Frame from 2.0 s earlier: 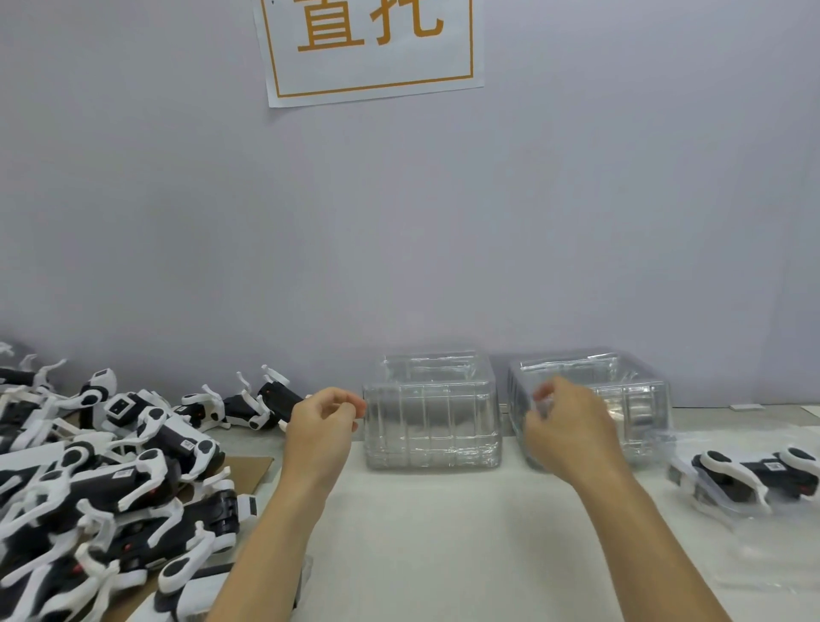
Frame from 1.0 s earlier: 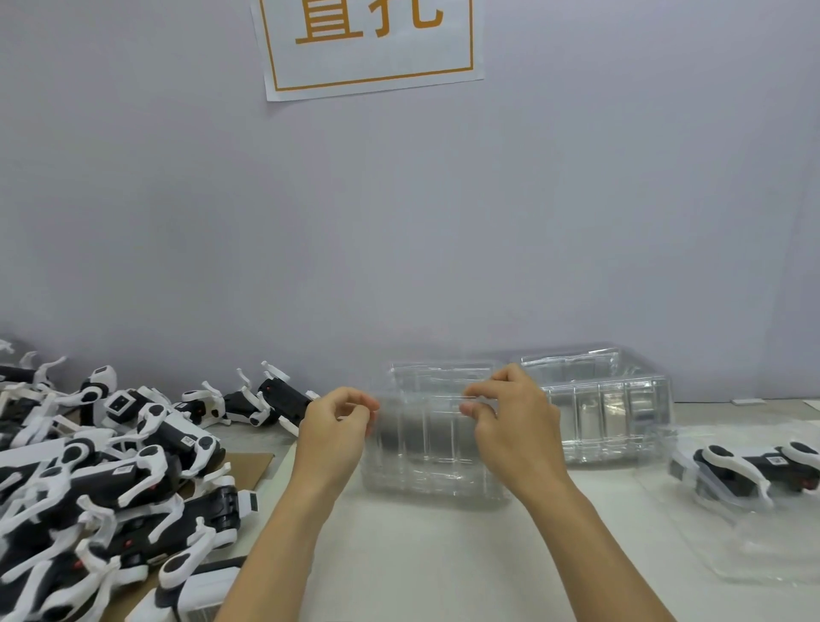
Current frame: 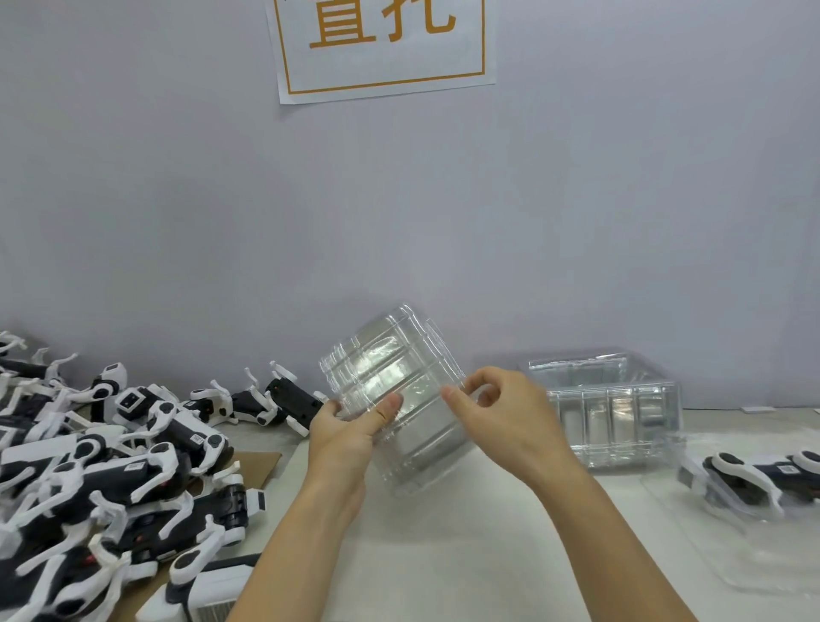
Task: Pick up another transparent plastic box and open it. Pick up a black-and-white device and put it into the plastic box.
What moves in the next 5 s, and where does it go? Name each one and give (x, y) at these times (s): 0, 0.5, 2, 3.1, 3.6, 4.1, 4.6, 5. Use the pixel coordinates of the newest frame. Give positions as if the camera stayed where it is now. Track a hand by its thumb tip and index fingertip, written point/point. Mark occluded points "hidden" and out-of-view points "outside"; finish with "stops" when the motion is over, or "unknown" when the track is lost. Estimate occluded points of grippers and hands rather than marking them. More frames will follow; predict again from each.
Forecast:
stack of clear plastic trays: (400, 395) (412, 399) (436, 407) stops
clear plastic tray: hidden hidden (457, 346) (484, 515) stops
black-and-white robot dog toy: (205, 587) (205, 587) (205, 587) (264, 565) (350, 411) (381, 360) (435, 328) (391, 319)
left hand: (417, 393)/(363, 387) (402, 407)/(370, 395) (409, 433)/(420, 425) (321, 501)/(356, 499) (323, 351)/(383, 340) (364, 302)/(401, 276) (418, 354)/(420, 308) (355, 325)/(359, 333)
right hand: (443, 386)/(459, 402) (462, 382)/(466, 393) (494, 350)/(498, 350) (470, 480)/(466, 460) (334, 449)/(362, 385) (345, 382)/(355, 365) (495, 306)/(454, 312) (467, 339)/(464, 280)

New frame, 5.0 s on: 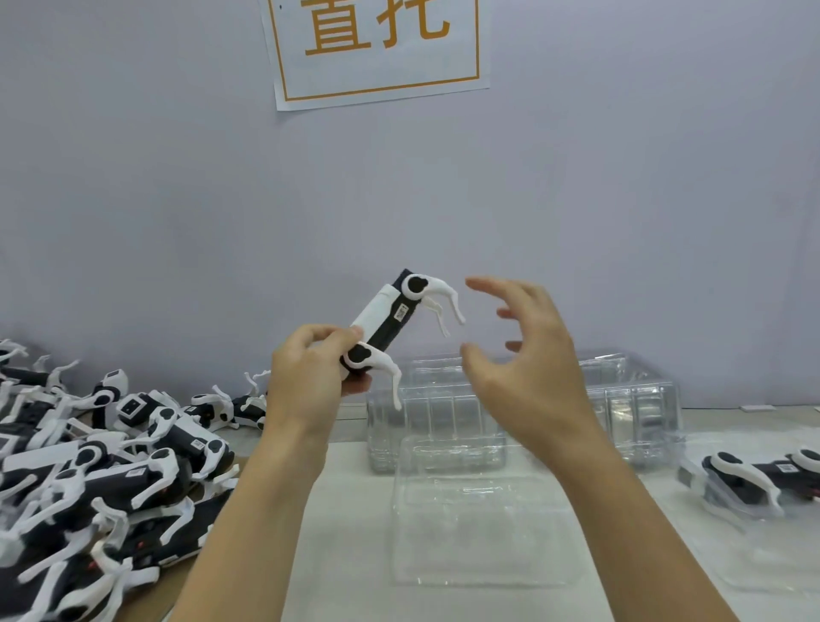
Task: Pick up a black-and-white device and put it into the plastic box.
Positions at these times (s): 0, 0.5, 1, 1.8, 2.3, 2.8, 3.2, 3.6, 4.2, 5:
clear plastic tray: (484, 513) (484, 513) (485, 516) (477, 522) (463, 523) (461, 525) (461, 525) (459, 524) (467, 522) (468, 522)
black-and-white robot dog toy: (387, 323) (461, 368) (459, 426) (453, 465) (453, 480) (453, 490) (447, 489) (442, 492) (455, 487) (458, 486)
left hand: (353, 330)/(357, 337) (391, 368)/(407, 371) (404, 443)/(418, 431) (397, 451)/(409, 448) (407, 460)/(412, 451) (407, 481)/(411, 450) (406, 483)/(411, 451) (405, 482)/(411, 451) (407, 481)/(412, 451) (412, 457)/(413, 448)
right hand: (464, 342)/(460, 284) (474, 381)/(459, 361) (466, 432)/(457, 429) (434, 479)/(440, 450) (435, 485)/(435, 459) (436, 496)/(436, 472) (431, 488)/(428, 451) (404, 485)/(416, 458) (477, 464)/(450, 447) (510, 463)/(483, 457)

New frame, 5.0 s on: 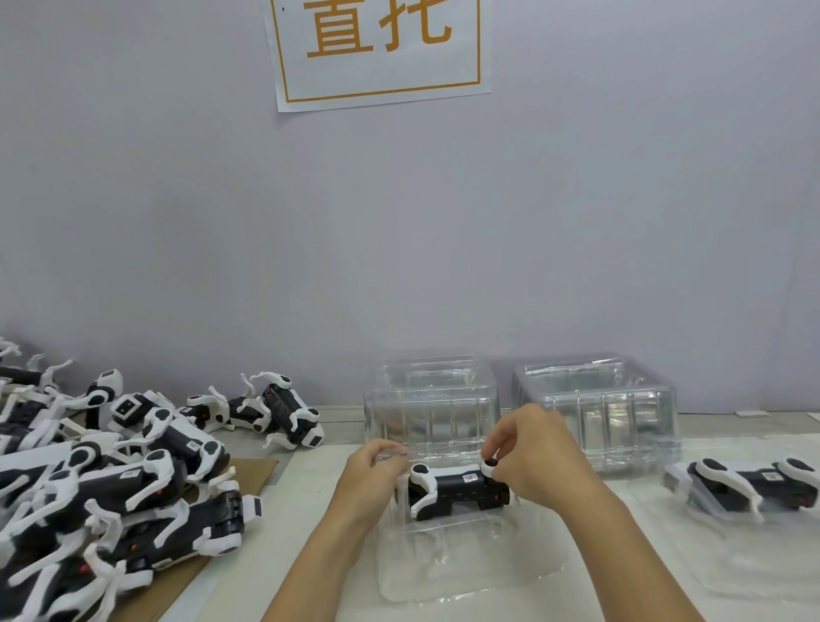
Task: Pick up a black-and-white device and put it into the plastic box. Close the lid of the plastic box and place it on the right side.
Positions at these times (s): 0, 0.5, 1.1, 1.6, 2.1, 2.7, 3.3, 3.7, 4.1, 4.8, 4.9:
clear plastic tray: (466, 526) (472, 528) (474, 523) (481, 417) (450, 372) (372, 339) (376, 349) (373, 341) (378, 346) (464, 471) (465, 514)
black-and-white robot dog toy: (457, 490) (460, 492) (468, 492) (479, 415) (441, 355) (390, 335) (398, 340) (386, 333) (394, 345) (455, 463) (458, 488)
left hand: (409, 460)/(410, 451) (429, 458)/(412, 441) (498, 543)/(476, 465) (510, 487)/(491, 392) (472, 441)/(452, 364) (321, 330)/(384, 334) (310, 337)/(394, 337) (319, 334)/(389, 341) (329, 337)/(396, 349) (478, 485)/(462, 444) (498, 544)/(482, 468)
right hand: (507, 467)/(481, 460) (503, 466)/(483, 462) (483, 440)/(476, 445) (522, 345)/(518, 327) (488, 346)/(507, 292) (544, 307)/(514, 285) (521, 310)/(502, 298) (408, 366)/(404, 361) (417, 356)/(405, 330) (544, 344)/(519, 332) (516, 357)/(491, 351)

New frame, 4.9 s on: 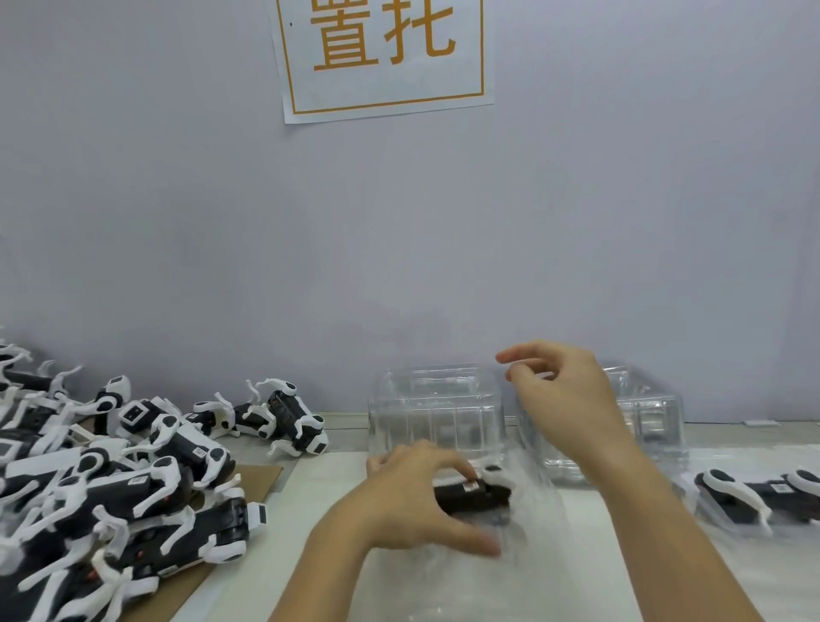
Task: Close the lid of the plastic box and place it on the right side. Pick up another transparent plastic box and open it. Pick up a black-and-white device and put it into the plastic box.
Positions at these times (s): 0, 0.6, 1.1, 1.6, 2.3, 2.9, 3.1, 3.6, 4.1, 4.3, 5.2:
stack of clear plastic trays: (436, 415) (436, 415) (436, 415) (436, 415) (430, 429) (401, 425) (419, 437) (433, 424) stops
clear plastic tray: (468, 526) (504, 539) (702, 525) (721, 504) stops
black-and-white robot dog toy: (461, 499) (484, 512) (692, 498) (748, 486) stops
clear plastic tray: hidden hidden hidden hidden hidden hidden (436, 321) (463, 492) (459, 536) stops
black-and-white robot dog toy: (293, 418) (293, 418) (293, 418) (293, 418) (293, 418) (293, 418) (293, 418) (268, 404) (297, 394) (341, 330) (425, 473)
left hand: (502, 555)/(487, 478) (306, 423)/(320, 406) (326, 423)/(340, 410) (336, 426)/(351, 416) (392, 429)/(343, 450) (380, 431)/(383, 445) (397, 441)/(407, 476) (320, 425)/(320, 414) (263, 359)/(274, 353) (280, 290)/(304, 285) (382, 463)/(397, 467)
right hand: (520, 366)/(495, 360) (335, 521)/(324, 506) (529, 465)/(540, 474) (533, 409)/(527, 390) (439, 382)/(429, 384) (432, 369)/(419, 370) (462, 306)/(451, 304) (453, 472)/(459, 466) (450, 432)/(450, 412) (414, 426)/(435, 342) (437, 491)/(438, 463)

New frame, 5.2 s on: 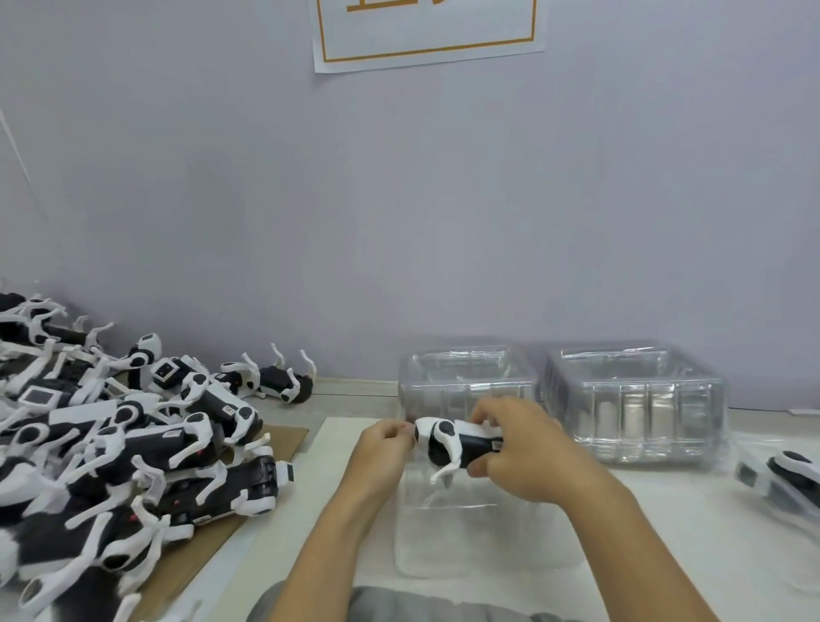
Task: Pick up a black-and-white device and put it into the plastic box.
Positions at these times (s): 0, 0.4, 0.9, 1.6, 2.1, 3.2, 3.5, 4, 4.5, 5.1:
stack of clear plastic trays: (469, 391) (469, 391) (469, 391) (483, 400) (476, 388) (523, 392) (479, 389) stops
clear plastic tray: (484, 507) (486, 505) (512, 509) (770, 519) (765, 510) stops
black-and-white robot dog toy: (461, 444) (475, 473) (499, 474) (799, 491) (787, 477) stops
clear plastic tray: hidden hidden hidden hidden hidden (466, 266) (469, 345) (522, 434) (416, 516) (416, 516)
black-and-white robot dog toy: (220, 492) (220, 492) (220, 492) (220, 492) (220, 492) hidden hidden hidden (266, 466) (471, 330)
left hand: (408, 431)/(423, 436) (419, 449)/(426, 430) (422, 405)/(418, 450) (438, 376)/(437, 361) (444, 350)/(448, 362) (415, 254)/(424, 260) (413, 330)/(424, 334) (432, 376)/(431, 378) (255, 424)/(277, 416) (388, 311)/(413, 311)
right hand: (466, 462)/(468, 434) (474, 460)/(466, 428) (487, 398)/(486, 403) (611, 449)/(622, 465) (519, 421)/(523, 431) (514, 424)/(508, 427) (521, 418)/(515, 461) (565, 366)/(550, 397) (546, 451)/(552, 462) (446, 349)/(482, 320)

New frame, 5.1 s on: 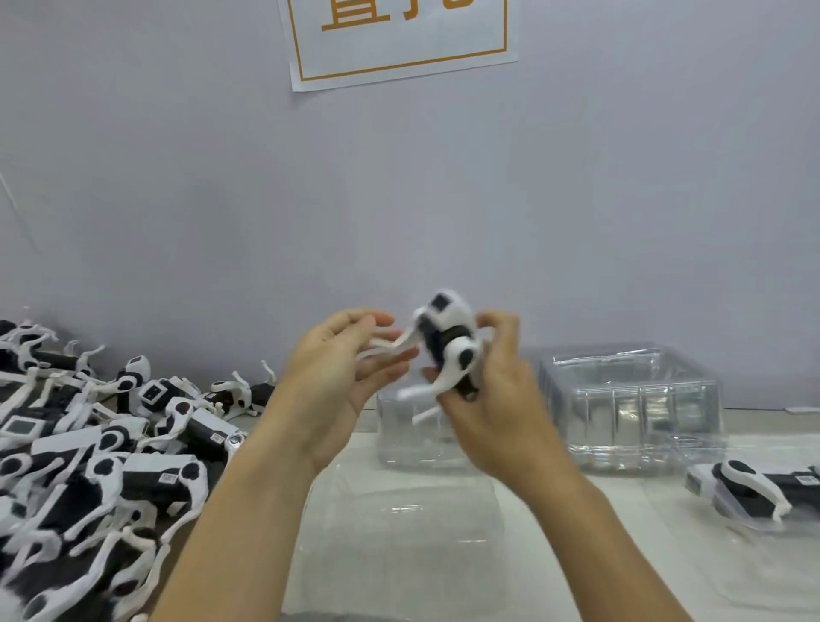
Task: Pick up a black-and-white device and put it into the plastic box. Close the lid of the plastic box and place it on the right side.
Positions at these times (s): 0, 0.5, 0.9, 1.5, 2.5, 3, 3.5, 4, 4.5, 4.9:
stack of clear plastic trays: (429, 426) (429, 426) (429, 426) (429, 426) (429, 426) (469, 401) (467, 388) (462, 399) (454, 404) (441, 423)
clear plastic tray: (400, 541) (421, 538) (431, 538) (433, 537) (654, 526) (750, 524) stops
black-and-white robot dog toy: (448, 344) (403, 414) (405, 464) (406, 481) (666, 499) (760, 500) stops
clear plastic tray: hidden hidden hidden hidden hidden hidden hidden hidden (431, 288) (436, 371)
left hand: (367, 327)/(391, 326) (353, 457)/(369, 469) (360, 443)/(373, 462) (363, 443)/(386, 455) (415, 406)/(421, 411) (437, 384)/(442, 388) (440, 348)/(444, 356) (443, 342)/(440, 352) (383, 278)/(397, 281) (420, 375)/(439, 378)
right hand: (425, 364)/(459, 333) (397, 448)/(407, 426) (421, 467)/(418, 462) (413, 436)/(393, 445) (502, 451)/(484, 441) (529, 446)/(516, 457) (481, 391)/(477, 408) (478, 419)/(489, 423) (476, 442)/(470, 461) (539, 324)/(497, 379)

